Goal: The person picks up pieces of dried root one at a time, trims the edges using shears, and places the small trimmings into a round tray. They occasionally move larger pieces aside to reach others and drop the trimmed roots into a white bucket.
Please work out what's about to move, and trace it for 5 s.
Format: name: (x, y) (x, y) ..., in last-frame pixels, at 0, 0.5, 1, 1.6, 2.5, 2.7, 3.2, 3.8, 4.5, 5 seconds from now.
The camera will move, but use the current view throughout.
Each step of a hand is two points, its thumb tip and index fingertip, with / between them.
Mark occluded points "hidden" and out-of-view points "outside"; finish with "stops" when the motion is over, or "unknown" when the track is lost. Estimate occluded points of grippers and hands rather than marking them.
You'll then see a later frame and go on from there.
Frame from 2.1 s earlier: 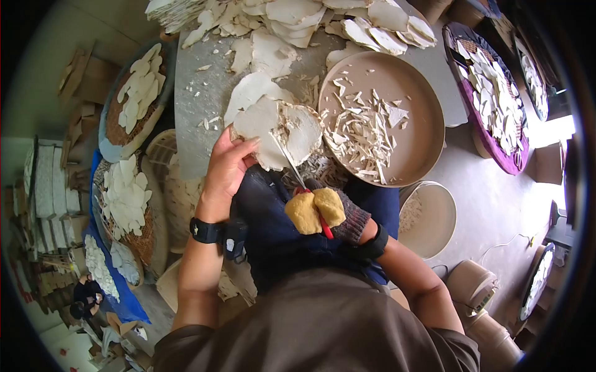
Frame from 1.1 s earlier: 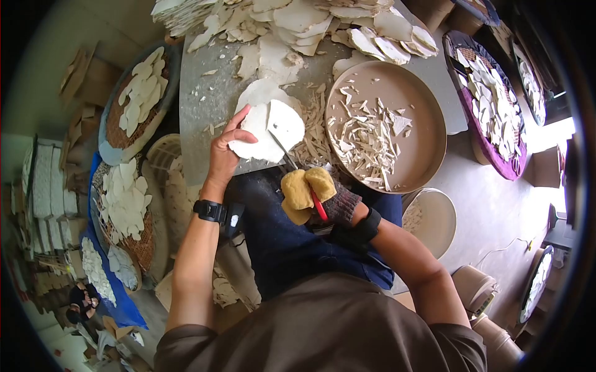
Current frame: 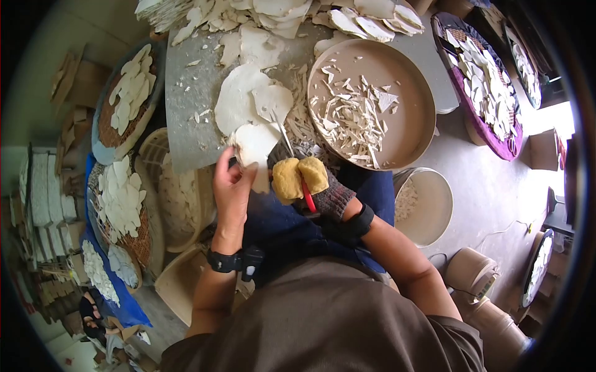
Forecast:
red shears with yellow padded handles: (296, 166) (291, 180) (295, 178) (297, 181) (297, 174) (295, 171) (281, 172) (267, 159) (271, 222) (311, 185)
white dried root slice: (255, 149) (247, 146) (252, 148) (249, 151) (253, 130) (252, 128) (241, 126) (232, 131) hidden hidden
small narrow white root piece: hidden hidden hidden hidden hidden hidden hidden (249, 109) (253, 105) (251, 124)
left hand: (253, 164)/(244, 147) (236, 158)/(230, 140) (241, 158)/(238, 139) (237, 159)/(238, 138) (253, 147)/(245, 135) (253, 142)/(248, 129) (234, 138)/(229, 126) (228, 130)/(228, 118) (249, 112)/(241, 107) (240, 127)/(234, 112)
right hand: (299, 168)/(282, 167) (289, 185)/(274, 189) (291, 189)/(277, 188) (292, 202)/(282, 190) (294, 195)/(285, 182) (288, 189)/(281, 183) (284, 175)/(268, 178) (266, 159)/(254, 166) (270, 228)/(257, 210) (313, 197)/(301, 184)

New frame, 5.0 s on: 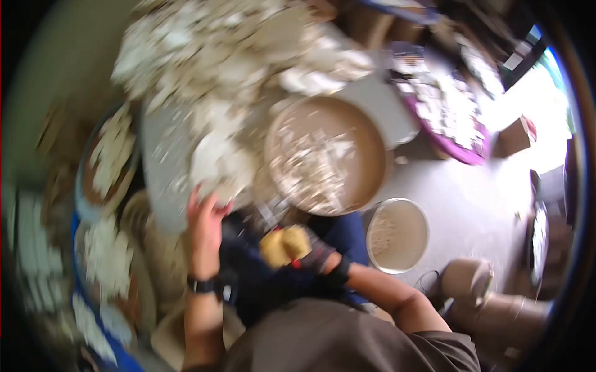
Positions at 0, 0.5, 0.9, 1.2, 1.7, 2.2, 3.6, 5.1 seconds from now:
red shears with yellow padded handles: (279, 237) (313, 239) (305, 248) (289, 242) (287, 233) (277, 228) (267, 233) (263, 283)
small narrow white root piece: (222, 193) (229, 200) (235, 206) (241, 211) (237, 203) (242, 208) (240, 212) hidden
left hand: (213, 195)/(207, 181) (240, 208)/(244, 195) (235, 214)/(231, 199) (235, 210)/(235, 192) (233, 210)/(226, 194) (237, 211)/(228, 197) (236, 212)/(231, 197) (248, 183)/(225, 163)
right hand: (283, 247)/(271, 238) (292, 258)/(282, 246) (286, 267)/(277, 257) (280, 258)/(272, 250) (281, 250)/(272, 244) (273, 245)/(262, 233) (263, 245)/(254, 241) (264, 283)/(254, 274)

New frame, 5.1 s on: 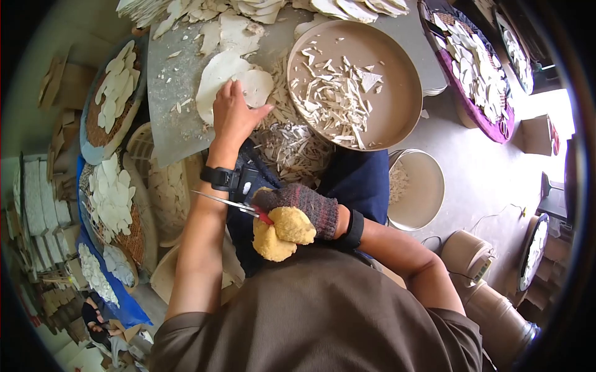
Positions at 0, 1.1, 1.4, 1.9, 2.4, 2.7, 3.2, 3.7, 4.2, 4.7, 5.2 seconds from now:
red shears with yellow padded handles: (268, 221) (295, 149) (283, 152) (280, 159) (280, 161) (281, 163) (282, 161) (284, 162) (274, 156) (275, 145) (279, 145)
rounded root piece with rough brown patch: (255, 87) (256, 120) (238, 119) (238, 124) (242, 133) (242, 135) (243, 128) (244, 125) (243, 116) (254, 112) (250, 126)
left hand: (261, 103)/(236, 81) (236, 139)/(231, 124) (223, 130)/(214, 118) (237, 127)/(221, 113) (244, 136)/(231, 119) (244, 139)/(233, 120) (241, 136)/(226, 119) (243, 133)/(234, 113) (234, 123)/(221, 104) (244, 114)/(237, 98) (243, 119)/(241, 104)
right hand: (269, 221)/(258, 209) (284, 160)/(271, 150) (282, 160)/(267, 157) (280, 166)/(265, 169) (276, 174)/(266, 171) (276, 178)/(266, 171) (278, 176)/(270, 170) (280, 180)/(271, 172) (275, 173)/(260, 167) (277, 153)/(263, 153) (278, 154)/(265, 152)

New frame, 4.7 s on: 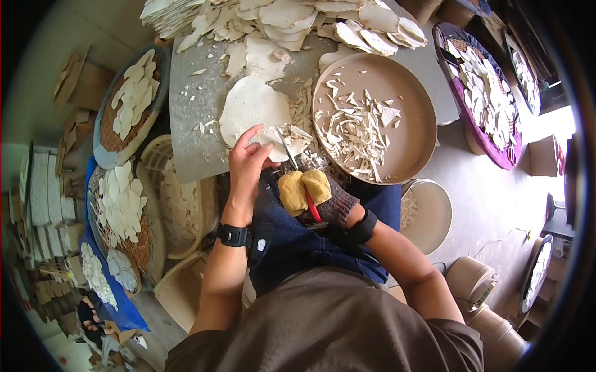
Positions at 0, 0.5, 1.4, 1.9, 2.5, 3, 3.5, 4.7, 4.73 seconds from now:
red shears with yellow padded handles: (299, 176) (302, 177) (289, 275) (296, 269) (286, 276) (296, 294) (323, 280) (325, 216) (328, 214)
rounded root piece with rough brown patch: (279, 142) (275, 155) hidden hidden hidden hidden hidden hidden hidden
large broad white root slice: (253, 109) (253, 109) (253, 109) (253, 109) (253, 109) (260, 107) (234, 81) (248, 119) (245, 122)
left hand: (271, 145)/(264, 127) (270, 149)/(268, 134) (289, 191)/(292, 184) (296, 175)/(300, 168) (173, 244)/(167, 237) (261, 118)/(225, 97) (196, 93)/(204, 83) (247, 157)/(245, 144) (244, 159)/(242, 145)
right hand: (301, 184)/(287, 182) (302, 185)/(288, 182) (290, 282)/(278, 269) (294, 281)/(283, 270) (287, 285)/(277, 275) (298, 306)/(291, 288) (321, 293)/(315, 276) (324, 222)/(316, 214) (326, 220)/(319, 212)

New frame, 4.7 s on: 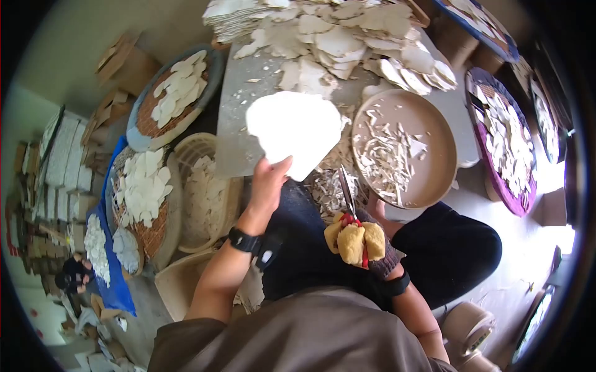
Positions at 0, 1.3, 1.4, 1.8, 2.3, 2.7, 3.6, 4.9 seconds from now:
red shears with yellow padded handles: (354, 223) (359, 206) (355, 203) (341, 211) (341, 205) (334, 205) (334, 208) (359, 206)
large broad white root slice: (294, 131) (316, 159) (315, 165) (296, 174) (297, 173) (289, 163) (292, 161) (323, 161)
left hand: (291, 160)/(290, 149) (312, 184)/(283, 154) (310, 187)/(283, 155) (289, 192)/(266, 161) (283, 187)/(263, 154) (303, 181)/(303, 172) (302, 178)/(294, 165) (327, 186)/(318, 164)
right hand: (351, 228)/(346, 220) (352, 217)/(348, 212) (346, 217)/(342, 211) (334, 221)/(329, 216) (338, 206)/(327, 204) (327, 217)/(322, 209) (325, 216)/(319, 209) (347, 219)/(348, 203)

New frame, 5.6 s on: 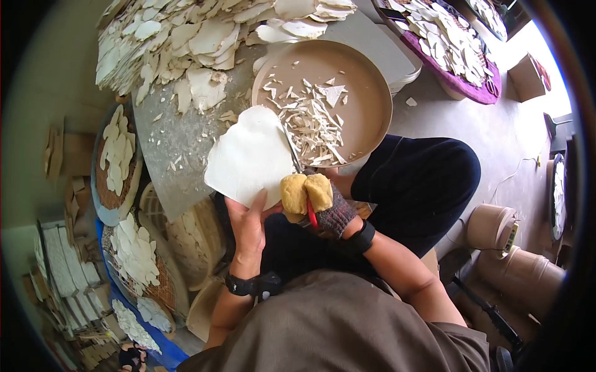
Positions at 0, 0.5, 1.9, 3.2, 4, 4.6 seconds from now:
large broad white root slice: (250, 159) (251, 170) (238, 152) (222, 152) (245, 166) (247, 175)
left hand: (263, 190)/(247, 174) (256, 203)/(246, 185) (219, 167)/(202, 143) (209, 175)/(212, 178) (222, 176)/(203, 150) (229, 178)/(211, 148)
right hand: (294, 203)/(290, 191) (298, 203)/(294, 189) (304, 210)/(293, 198) (301, 229)/(291, 205) (302, 209)/(288, 185) (305, 215)/(293, 194)

